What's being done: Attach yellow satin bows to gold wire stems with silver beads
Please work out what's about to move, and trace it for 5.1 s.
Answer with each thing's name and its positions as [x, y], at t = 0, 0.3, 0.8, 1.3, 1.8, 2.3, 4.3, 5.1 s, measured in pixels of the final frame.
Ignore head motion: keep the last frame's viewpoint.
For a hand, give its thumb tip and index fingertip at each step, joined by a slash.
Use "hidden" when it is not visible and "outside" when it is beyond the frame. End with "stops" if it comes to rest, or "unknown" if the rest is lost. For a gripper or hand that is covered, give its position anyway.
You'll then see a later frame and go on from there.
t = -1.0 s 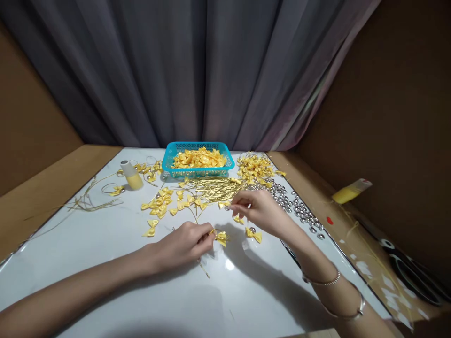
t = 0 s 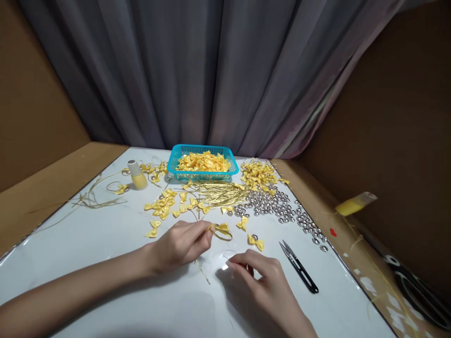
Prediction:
yellow satin bow with gold loop and silver bead: [221, 230] [221, 228] [219, 222] [220, 229] [216, 225] [216, 229] [209, 211] [209, 212]
sewing needle with yellow thread: [228, 260] [215, 247] [214, 245] [220, 241] [217, 238] [215, 235] hidden [339, 263]
left hand: [208, 230]/[212, 236] [208, 227]/[207, 241] [207, 223]/[204, 238] [209, 227]/[205, 242] [207, 227]/[201, 239] [209, 232]/[203, 245] [201, 211]/[195, 226] [199, 213]/[194, 226]
right hand: [233, 261]/[228, 270] [219, 254]/[210, 255] [221, 250]/[213, 262] [223, 242]/[223, 240] [228, 251]/[217, 238] [223, 237]/[218, 236] unknown

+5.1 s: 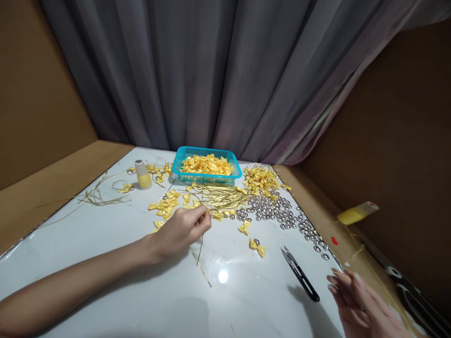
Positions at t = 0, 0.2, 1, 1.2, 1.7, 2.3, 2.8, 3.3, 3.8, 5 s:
yellow satin bow with gold loop and silver bead: [216, 215] [216, 215] [207, 207] [206, 205] [207, 208] [219, 212] stops
sewing needle with yellow thread: [342, 272] [335, 273] [308, 276] [309, 275] [340, 282] [239, 253] [219, 224] [218, 227] [218, 228] [214, 222]
left hand: [205, 215]/[200, 228] [206, 215]/[200, 228] [202, 202]/[196, 213] [202, 200]/[196, 211] [204, 203]/[197, 215] [212, 212]/[203, 230] [214, 214]/[204, 233] [215, 214]/[204, 236] [216, 215]/[204, 238] [214, 212]/[202, 235]

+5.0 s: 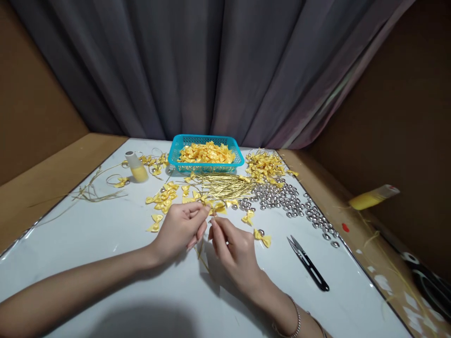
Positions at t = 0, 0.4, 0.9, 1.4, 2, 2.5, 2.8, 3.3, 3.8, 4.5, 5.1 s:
yellow satin bow with gold loop and silver bead: [217, 208] [216, 212] [215, 209] [217, 211] [222, 217] [226, 234] [225, 232] [225, 233] [226, 239] [231, 244] [231, 244]
sewing needle with yellow thread: [213, 216] [210, 220] [209, 218] [209, 222] [213, 222] [216, 221] [222, 206] [217, 212] [258, 183] [340, 151] [295, 173]
left hand: [212, 206]/[199, 231] [212, 208]/[201, 233] [208, 209]/[198, 238] [207, 212]/[196, 237] [207, 217]/[199, 237] [214, 230]/[191, 247] [213, 226]/[188, 243] [216, 225]/[194, 245] [218, 233]/[196, 252] [217, 241]/[201, 256] [215, 239]/[200, 254]
right hand: [216, 226]/[210, 237] [216, 227]/[208, 237] [212, 226]/[207, 241] [213, 227]/[205, 234] [256, 200]/[261, 197] [222, 216]/[233, 198] [227, 201]/[239, 192] [215, 212]/[233, 231] [263, 173]/[273, 195] [348, 137]/[353, 161] [316, 180]/[297, 176]

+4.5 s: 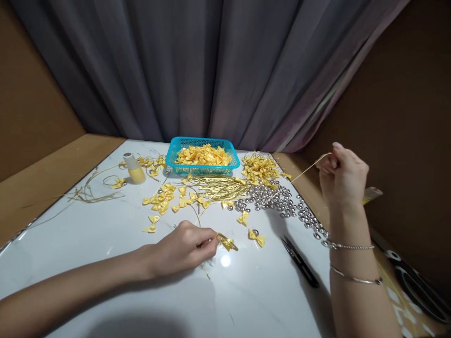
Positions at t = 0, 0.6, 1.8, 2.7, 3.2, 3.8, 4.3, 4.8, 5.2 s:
yellow satin bow with gold loop and silver bead: [226, 242] [226, 241] [228, 246] [223, 244] [222, 245] [220, 251] [220, 250] [220, 254] [219, 251]
sewing needle with yellow thread: [327, 155] [286, 175] hidden hidden hidden hidden hidden hidden hidden
left hand: [213, 239]/[198, 254] [211, 237]/[197, 252] [219, 250]/[217, 265] [229, 243]/[226, 261] [229, 247]/[219, 263] [223, 250]/[217, 267] [223, 240]/[218, 267] [225, 247]/[220, 265] [225, 247]/[219, 263]
right hand: [334, 143]/[338, 164] [304, 182]/[288, 178] [238, 246]/[232, 255] [245, 243]/[230, 246] [245, 227]/[241, 218] [229, 258]/[224, 246] [228, 253]/[224, 250] [232, 253]/[225, 256] [229, 249]/[225, 244]

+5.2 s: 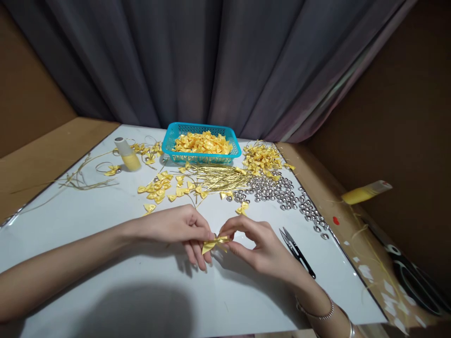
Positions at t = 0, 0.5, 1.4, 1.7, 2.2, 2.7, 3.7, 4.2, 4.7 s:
yellow satin bow with gold loop and silver bead: [215, 243] [221, 232] [223, 225] [218, 225] [221, 226] [222, 231] [220, 226] [211, 210] [210, 207]
sewing needle with yellow thread: hidden hidden hidden hidden hidden hidden [225, 237] [253, 273] hidden
left hand: [221, 239]/[214, 255] [214, 239]/[225, 250] [216, 231]/[213, 243] [213, 232]/[211, 239] [213, 243]/[222, 238] [211, 248]/[226, 237] [211, 241]/[218, 238] [213, 209]/[207, 224] [212, 204]/[205, 219]
right hand: [225, 242]/[222, 236] [230, 235]/[225, 234] [234, 222]/[233, 219] [228, 235]/[221, 235] [225, 233]/[222, 231] [225, 230]/[226, 232] [224, 239]/[224, 242] [250, 287]/[250, 320] unknown

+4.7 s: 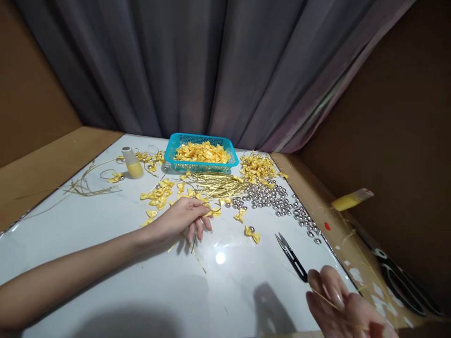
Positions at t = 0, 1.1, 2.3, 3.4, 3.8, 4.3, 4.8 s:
yellow satin bow with gold loop and silver bead: [211, 212] [224, 231] [223, 233] [222, 251] [223, 248] [221, 243] [225, 240]
left hand: [213, 209]/[207, 223] [222, 229]/[211, 251] [223, 238]/[209, 255] [220, 252]/[225, 263] [220, 247]/[220, 264] [221, 244]/[224, 250] [220, 243]/[215, 257]

